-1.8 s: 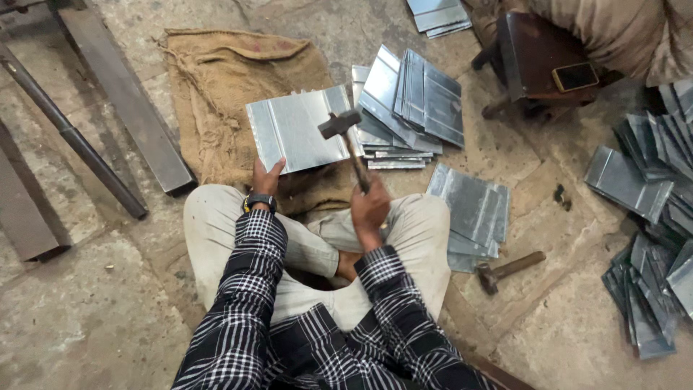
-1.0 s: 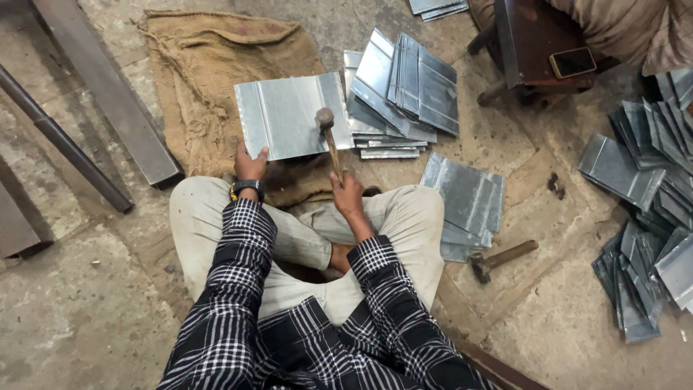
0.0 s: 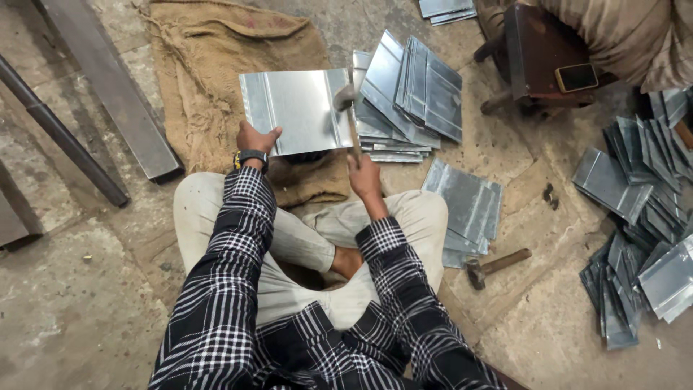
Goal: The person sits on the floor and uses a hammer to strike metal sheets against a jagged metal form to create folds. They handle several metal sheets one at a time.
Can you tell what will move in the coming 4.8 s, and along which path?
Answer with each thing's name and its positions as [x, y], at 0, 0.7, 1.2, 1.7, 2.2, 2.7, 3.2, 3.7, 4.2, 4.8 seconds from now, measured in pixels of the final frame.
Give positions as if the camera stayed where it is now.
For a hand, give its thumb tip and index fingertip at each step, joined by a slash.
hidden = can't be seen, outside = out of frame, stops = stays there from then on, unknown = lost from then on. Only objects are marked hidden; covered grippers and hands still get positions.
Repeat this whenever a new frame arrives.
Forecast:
ridged shiny metal sheet: [297, 112] [297, 112] [297, 107] [297, 105] [297, 104] [299, 99] stops
heavy hammer with wooden handle: [351, 121] [467, 84] [419, 94] [352, 121] [578, 155] [430, 85] [350, 113] [597, 123] [387, 104] [355, 130]
left hand: [285, 124]/[247, 119] [280, 125]/[244, 122] [281, 121]/[247, 120] [285, 117]/[248, 117] [281, 116]/[246, 116] [282, 109]/[244, 106] [279, 107]/[243, 104] [280, 106]/[244, 104] [281, 101]/[242, 97] [281, 105]/[244, 104]
right hand: [356, 137]/[362, 143] [407, 116]/[407, 115] [402, 143]/[393, 152] [354, 139]/[355, 153] [460, 155]/[446, 140] [409, 136]/[399, 151] [354, 139]/[356, 149] [471, 135]/[454, 126] [380, 147]/[374, 165] [359, 159]/[359, 173]

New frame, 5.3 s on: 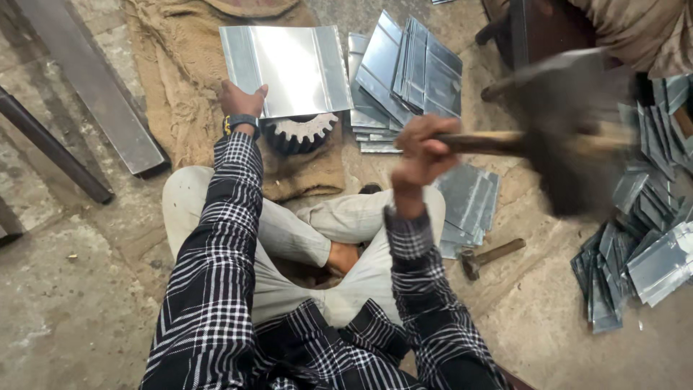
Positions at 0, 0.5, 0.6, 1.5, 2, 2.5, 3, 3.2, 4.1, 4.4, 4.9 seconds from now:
heavy hammer with wooden handle: [520, 143] [474, 82] [520, 105] [403, 107] [442, 90] [401, 77] [383, 82] [385, 87] [368, 90] [343, 114] [348, 104]
right hand: [426, 141]/[419, 132] [424, 142]/[417, 147] [435, 148]/[424, 146] [372, 137]/[366, 141] [405, 147]/[393, 147] [384, 144]/[376, 149] [374, 146]/[369, 156] [369, 141]/[363, 149] [363, 151]/[359, 161] [353, 147]/[351, 155] [355, 147]/[351, 154]

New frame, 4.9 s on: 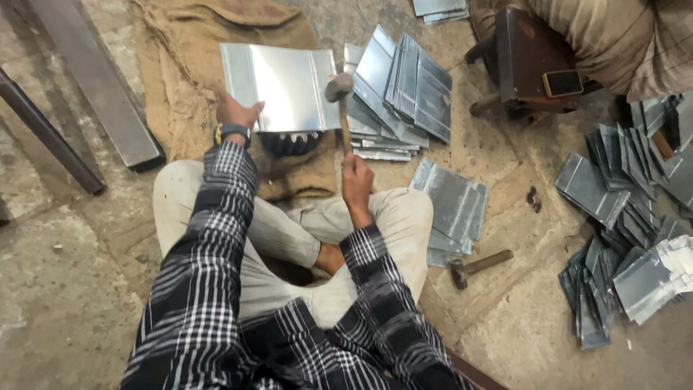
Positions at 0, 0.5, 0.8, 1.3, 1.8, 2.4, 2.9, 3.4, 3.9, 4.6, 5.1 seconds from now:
ridged shiny metal sheet: [280, 89] [284, 94] [284, 95] [284, 102] [286, 108] [288, 111] [288, 113] [286, 117] [288, 120] [289, 121] [282, 123]
heavy hammer with wooden handle: [343, 113] [340, 118] [344, 117] [345, 113] [357, 106] [354, 111] [363, 103] [355, 98] [375, 98] [335, 129] [336, 123]
left hand: [268, 98]/[233, 90] [269, 105]/[229, 97] [269, 106]/[231, 100] [267, 114]/[230, 108] [266, 121]/[227, 112] [268, 125]/[232, 119] [268, 128]/[234, 121] [268, 130]/[233, 124] [269, 134]/[231, 125] [270, 133]/[234, 126] [266, 136]/[228, 124]
right hand: [349, 153]/[344, 161] [351, 157]/[350, 167] [351, 158]/[348, 168] [348, 155]/[346, 166] [355, 155]/[349, 164] [353, 154]/[348, 161] [356, 158]/[349, 165] [353, 155]/[345, 163] [365, 154]/[356, 162] [351, 161]/[346, 172] [345, 152]/[346, 160]

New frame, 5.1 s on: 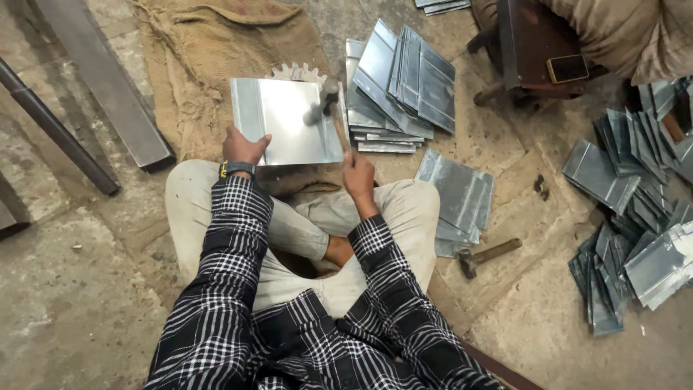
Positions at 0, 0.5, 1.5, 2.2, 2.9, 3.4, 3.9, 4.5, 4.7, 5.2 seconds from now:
ridged shiny metal sheet: [287, 121] [289, 122] [293, 124] [293, 129] [277, 120] stops
heavy hammer with wooden handle: [340, 119] [338, 114] [341, 114] [344, 97] [382, 76] [365, 73] [346, 82] [372, 77] [341, 97] [350, 99]
left hand: [271, 135]/[233, 124] [273, 135]/[238, 127] [279, 137]/[244, 131] [277, 144]/[242, 137] [258, 136]/[219, 127] [260, 140]/[218, 130] [253, 139]/[215, 131] stops
right hand: [350, 147]/[351, 155] [351, 146]/[351, 151] [348, 141]/[347, 145] [351, 139]/[347, 142] [378, 136]/[370, 138] [368, 127]/[360, 134] [355, 127]/[351, 130] [368, 137]/[363, 139] [351, 136]/[351, 139] [353, 147]/[351, 144]

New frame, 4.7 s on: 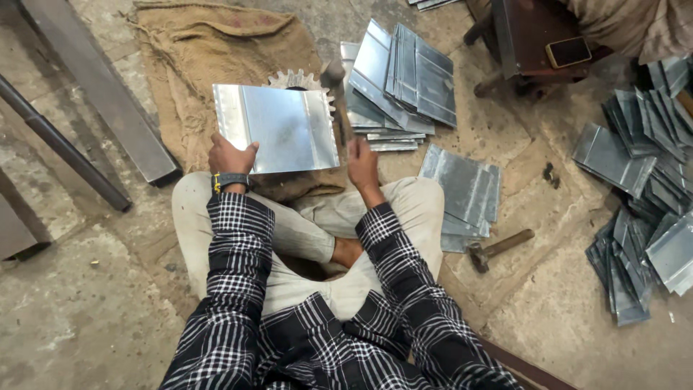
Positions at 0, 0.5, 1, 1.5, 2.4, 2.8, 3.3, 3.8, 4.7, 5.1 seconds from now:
ridged shiny metal sheet: [275, 129] [276, 130] [278, 132] [278, 131] [276, 121] [275, 120] [274, 118] [274, 118] [270, 106] [269, 102]
heavy hammer with wooden handle: [340, 100] [349, 102] [351, 93] [356, 99] [351, 103] [343, 117] [338, 121] [341, 114] [366, 89] [347, 111]
left hand: [257, 144]/[221, 140] [256, 147]/[222, 144] [257, 147]/[221, 144] [258, 147]/[222, 144] [256, 137]/[222, 134] [257, 135]/[222, 133] [256, 133]/[221, 131] [255, 133]/[220, 132] [251, 120]/[215, 117] [250, 115]/[214, 114]
right hand: [352, 138]/[353, 140] [355, 149]/[353, 145] [357, 148]/[355, 141] [364, 151]/[362, 148] [364, 152]/[362, 149] [355, 152]/[355, 149] [353, 149]/[352, 147] [350, 152]/[351, 152] [369, 149]/[366, 147] [360, 152]/[358, 153]

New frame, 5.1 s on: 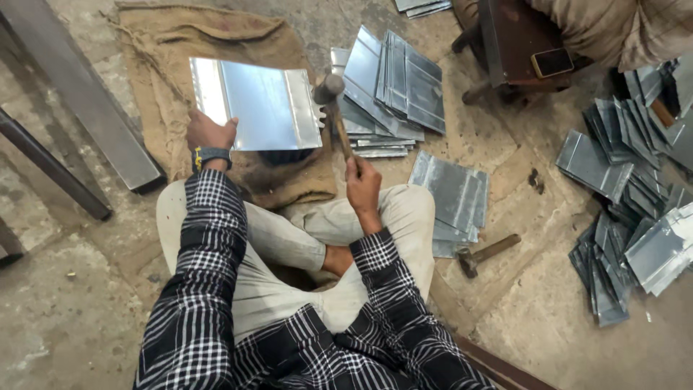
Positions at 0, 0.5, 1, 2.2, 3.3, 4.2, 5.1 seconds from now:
ridged shiny metal sheet: [257, 106] [253, 100] [254, 96] [252, 87] stops
left hand: [237, 119]/[200, 117] [235, 112]/[190, 105] [235, 107]/[195, 102] [235, 97]/[190, 92] [233, 97]/[192, 93] [236, 97]/[192, 90] [232, 101]/[190, 95]
right hand: [350, 157]/[348, 158] [348, 153]/[349, 151] [345, 151]/[347, 150] [346, 158]/[347, 159] [351, 168]/[347, 174] [354, 160]/[352, 157] [342, 162]/[342, 159]

